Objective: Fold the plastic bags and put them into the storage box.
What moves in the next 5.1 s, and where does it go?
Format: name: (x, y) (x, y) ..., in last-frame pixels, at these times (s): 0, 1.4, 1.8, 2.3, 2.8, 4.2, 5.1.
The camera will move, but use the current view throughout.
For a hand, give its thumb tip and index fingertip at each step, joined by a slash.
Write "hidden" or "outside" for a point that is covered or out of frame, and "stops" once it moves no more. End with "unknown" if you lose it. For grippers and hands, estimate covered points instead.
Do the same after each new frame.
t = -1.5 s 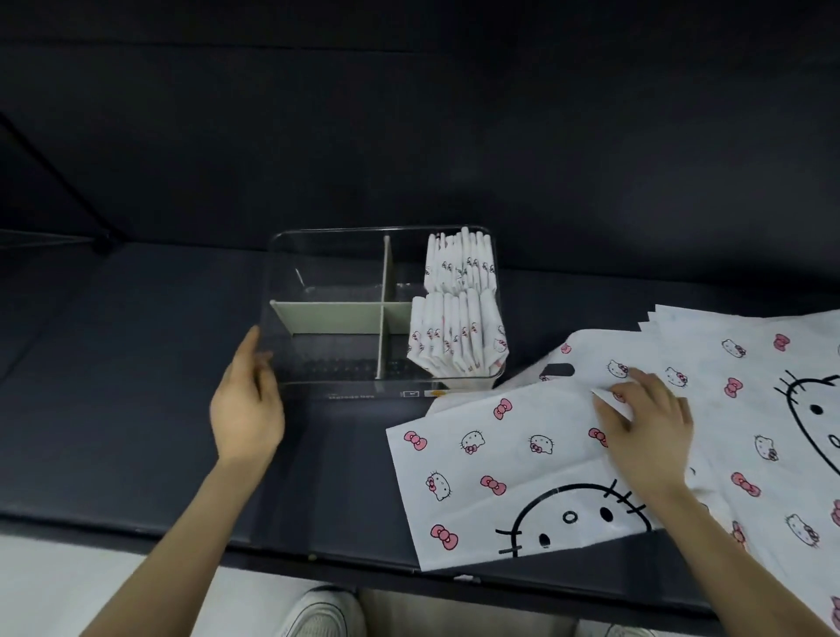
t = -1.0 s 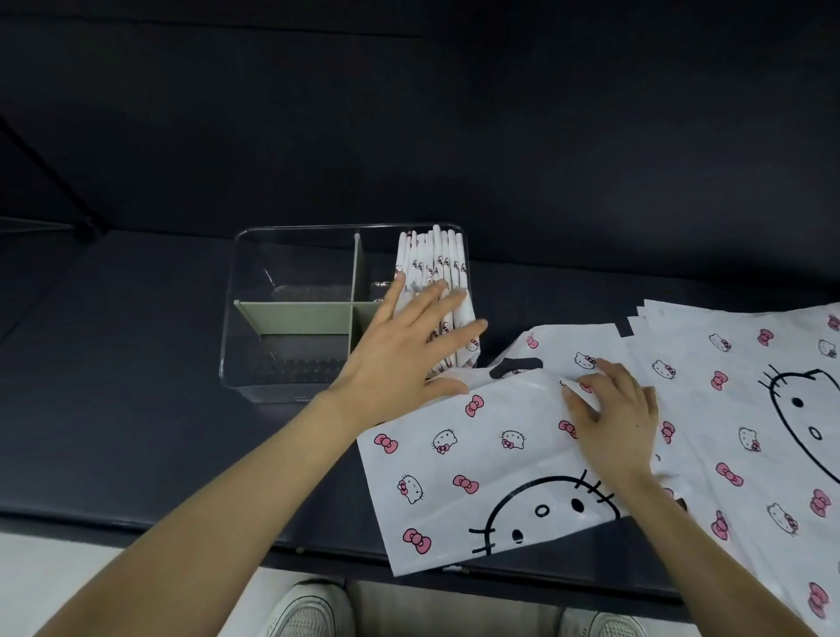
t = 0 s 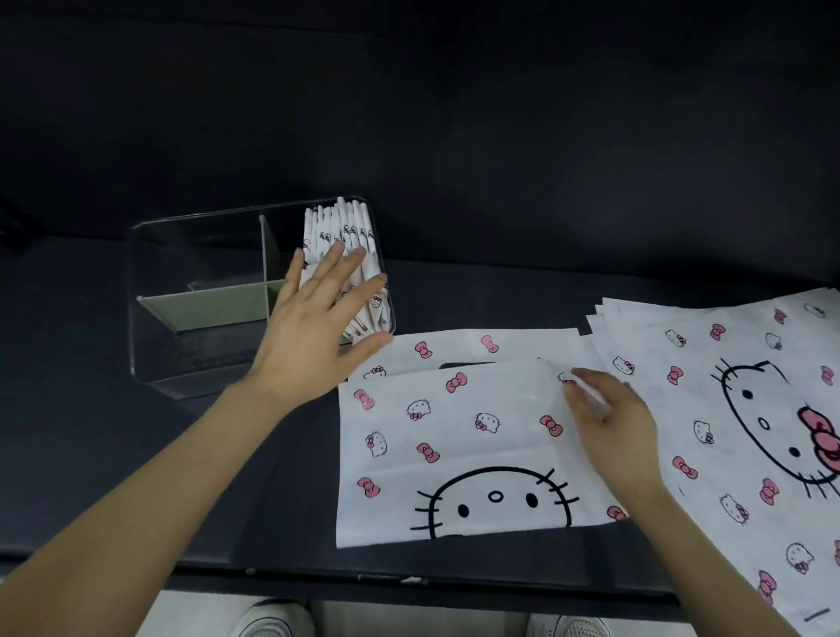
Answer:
white Hello Kitty plastic bag: (478, 440) (531, 468) (540, 461) (525, 451) (515, 450) (513, 427) (512, 397)
left hand: (387, 327)/(377, 277) (469, 495)/(474, 442) (468, 489)/(472, 436) (466, 485)/(466, 432) (480, 500)/(464, 431) (436, 463)/(440, 419) (406, 375)/(394, 404)
right hand: (568, 381)/(570, 371) (621, 401)/(628, 393) (629, 396)/(647, 351) (599, 376)/(633, 368) (616, 377)/(649, 361) (590, 476)/(599, 477) (633, 364)/(638, 397)

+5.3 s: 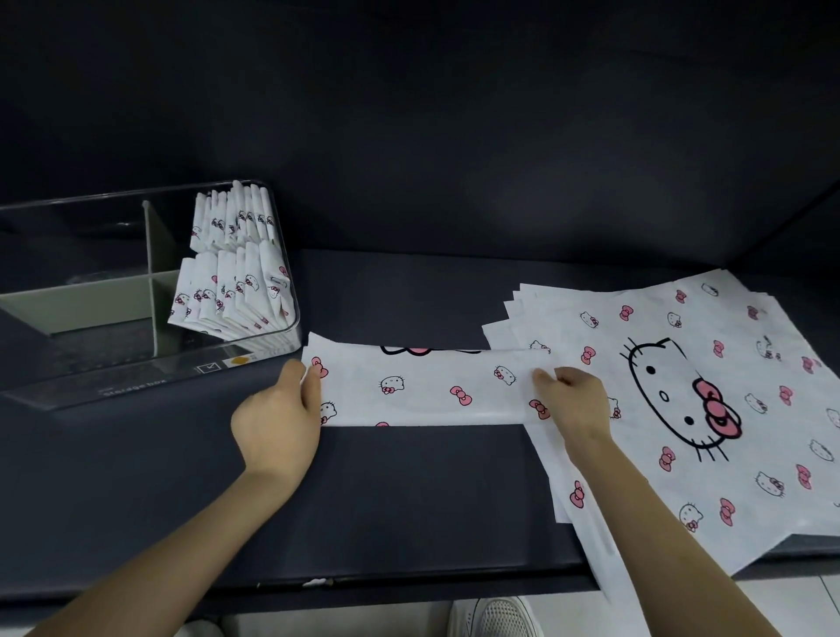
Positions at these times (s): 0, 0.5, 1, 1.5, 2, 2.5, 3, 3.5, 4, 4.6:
white Hello Kitty plastic bag: (425, 385) (421, 386) (426, 389) (433, 389) (435, 396) (443, 440) (424, 409) (431, 386) (421, 395) (413, 399)
left hand: (315, 371)/(302, 396) (377, 385)/(380, 362) (423, 407)/(404, 348) (423, 405)/(405, 347) (427, 415)/(420, 354) (428, 442)/(438, 378) (445, 443)/(454, 421) (415, 413)/(433, 435) (420, 425)/(426, 440) (376, 401)/(379, 378)
right hand: (542, 374)/(565, 392) (540, 371)/(556, 394) (456, 380)/(460, 351) (512, 387)/(516, 345) (525, 401)/(522, 366) (512, 478)/(514, 473) (520, 391)/(497, 413) (460, 413)/(461, 424) (454, 408)/(488, 444) (444, 389)/(475, 427)

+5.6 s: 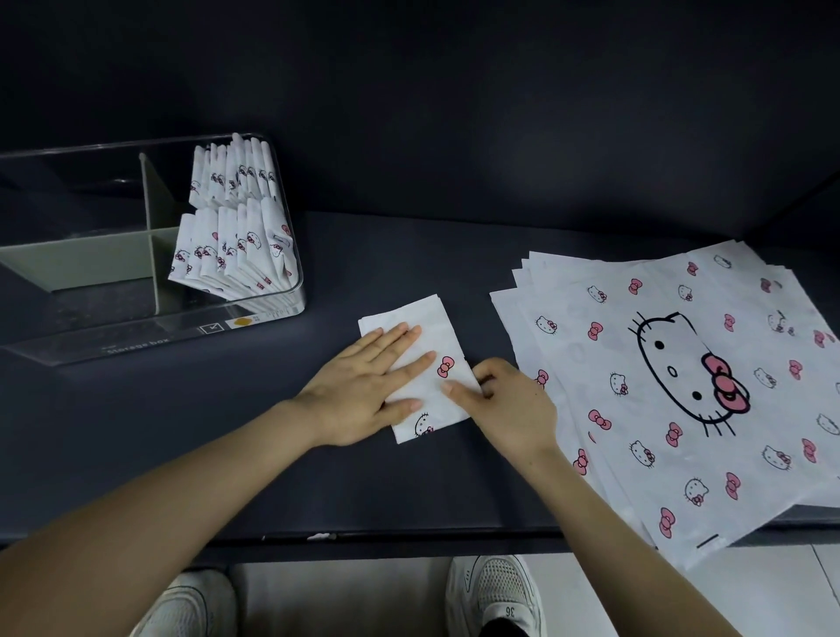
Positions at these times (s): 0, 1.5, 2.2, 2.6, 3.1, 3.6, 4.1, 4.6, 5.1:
white Hello Kitty plastic bag: (419, 368) (416, 381) (412, 362) (412, 360) (410, 356) (414, 356) (410, 358) (414, 356) (391, 339)
left hand: (422, 397)/(434, 341) (421, 445)/(438, 367) (391, 388)/(380, 432) (379, 358)/(377, 398) (367, 348)/(349, 330) (407, 373)/(398, 342) (410, 370)/(405, 330) (408, 373)/(399, 345) (343, 324)/(348, 328)
right hand: (444, 376)/(471, 390) (447, 399)/(465, 358) (457, 358)/(456, 341) (437, 350)/(457, 376) (434, 337)/(453, 364) (438, 345)/(459, 343) (431, 329)/(444, 332) (433, 361)/(445, 357) (408, 342)/(427, 337)

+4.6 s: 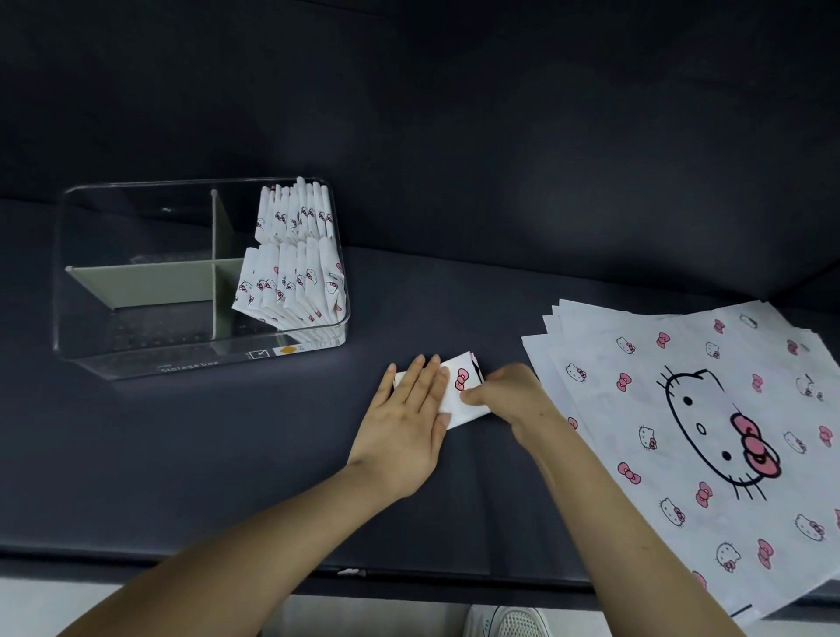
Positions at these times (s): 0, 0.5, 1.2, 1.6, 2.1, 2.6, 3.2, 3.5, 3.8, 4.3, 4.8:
white Hello Kitty plastic bag: (444, 393) (429, 377) (247, 325) (172, 223) (154, 247) (155, 260) (196, 260) stops
white Hello Kitty plastic bag: (713, 435) (713, 435) (713, 435) (713, 435) (713, 435) (713, 435) (713, 435) (713, 435) (713, 435) (642, 413) (565, 437)
left hand: (440, 411)/(430, 381) (388, 361)/(392, 365) (153, 286)/(179, 296) (15, 262)/(13, 241) (130, 335)/(105, 286) (98, 319)/(78, 283) (101, 256)/(105, 231) (321, 320)/(343, 310) (432, 384)/(447, 373) (460, 418)/(459, 361) (435, 411)/(435, 440)
right hand: (466, 400)/(479, 399) (449, 383)/(468, 380) (238, 264)/(228, 287) (139, 187)/(176, 221) (120, 200)/(132, 230) (109, 263)/(129, 261) (211, 284)/(225, 230) (477, 316)/(474, 300) (554, 397)/(590, 381) (536, 451)/(522, 438) (580, 462)/(551, 447)

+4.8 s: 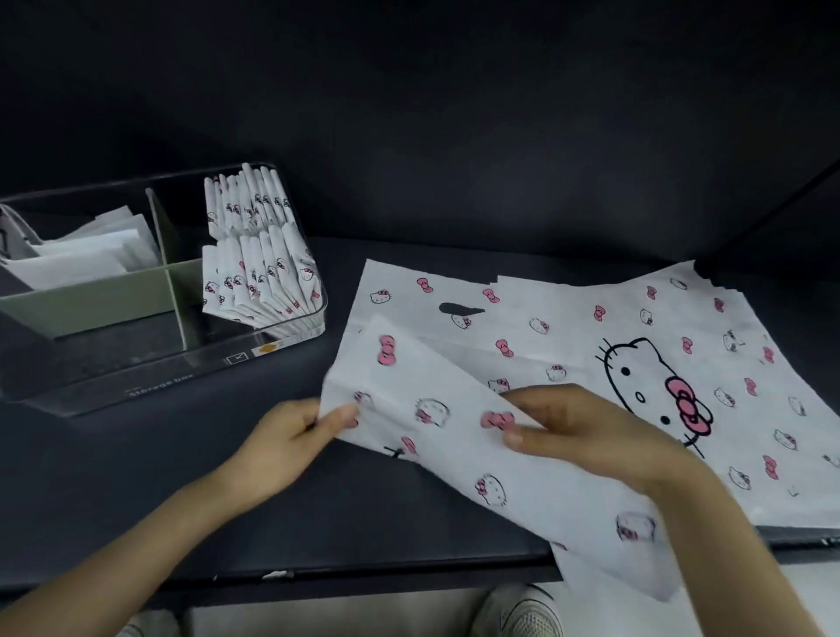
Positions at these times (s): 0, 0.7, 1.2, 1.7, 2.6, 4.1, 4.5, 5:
white Hello Kitty plastic bag: (479, 414) (459, 387) (457, 423) (446, 404) (449, 408) (473, 404) (475, 396) (479, 393)
left hand: (358, 398)/(364, 428) (344, 378)/(327, 329) (338, 428)/(363, 392) (384, 430)/(383, 402) (411, 463)/(394, 382) (353, 357)/(346, 386) (347, 346)/(339, 343) (385, 369)/(369, 340)
right hand: (498, 437)/(473, 425) (549, 365)/(569, 340) (561, 395)/(572, 376) (554, 374)/(562, 353) (432, 451)/(436, 415) (555, 399)/(557, 407) (560, 392)/(567, 393) (563, 392)/(568, 408)

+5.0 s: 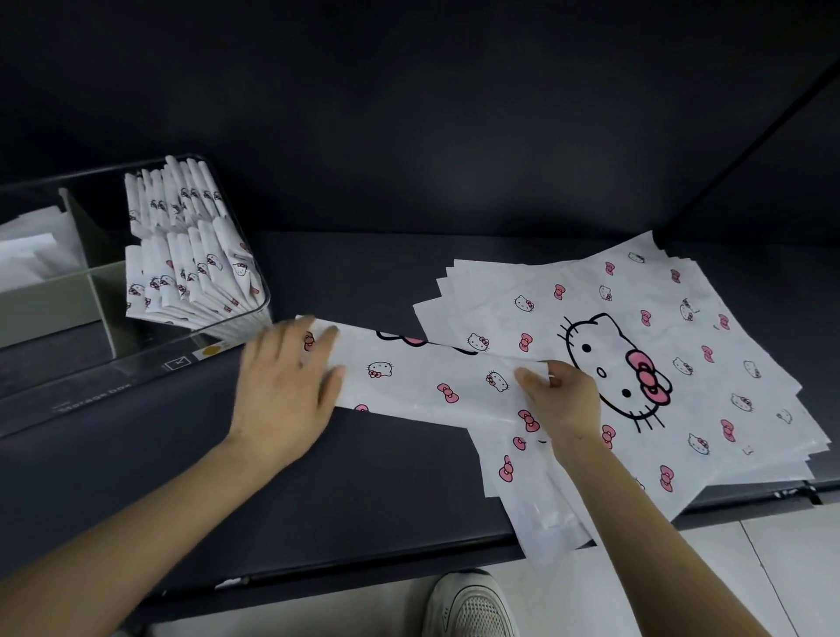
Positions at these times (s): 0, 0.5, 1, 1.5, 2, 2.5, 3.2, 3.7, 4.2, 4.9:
white Hello Kitty plastic bag: (427, 378) (429, 381) (427, 382) (427, 386) (426, 421) (401, 388) (396, 385) (374, 399) stops
left hand: (336, 362)/(320, 333) (380, 386)/(362, 341) (382, 392)/(366, 332) (382, 392)/(368, 335) (399, 438)/(413, 371) (403, 426)/(417, 415) (382, 412)/(388, 433) (343, 418)/(339, 379) (383, 418)/(385, 386) (381, 430)/(380, 381)
right hand: (523, 371)/(530, 387) (512, 360)/(526, 328) (490, 403)/(489, 365) (491, 384)/(499, 354) (484, 445)/(496, 436) (495, 393)/(483, 407) (417, 408)/(463, 432) (403, 398)/(445, 423) (404, 391)/(438, 421) (426, 424)/(453, 397)

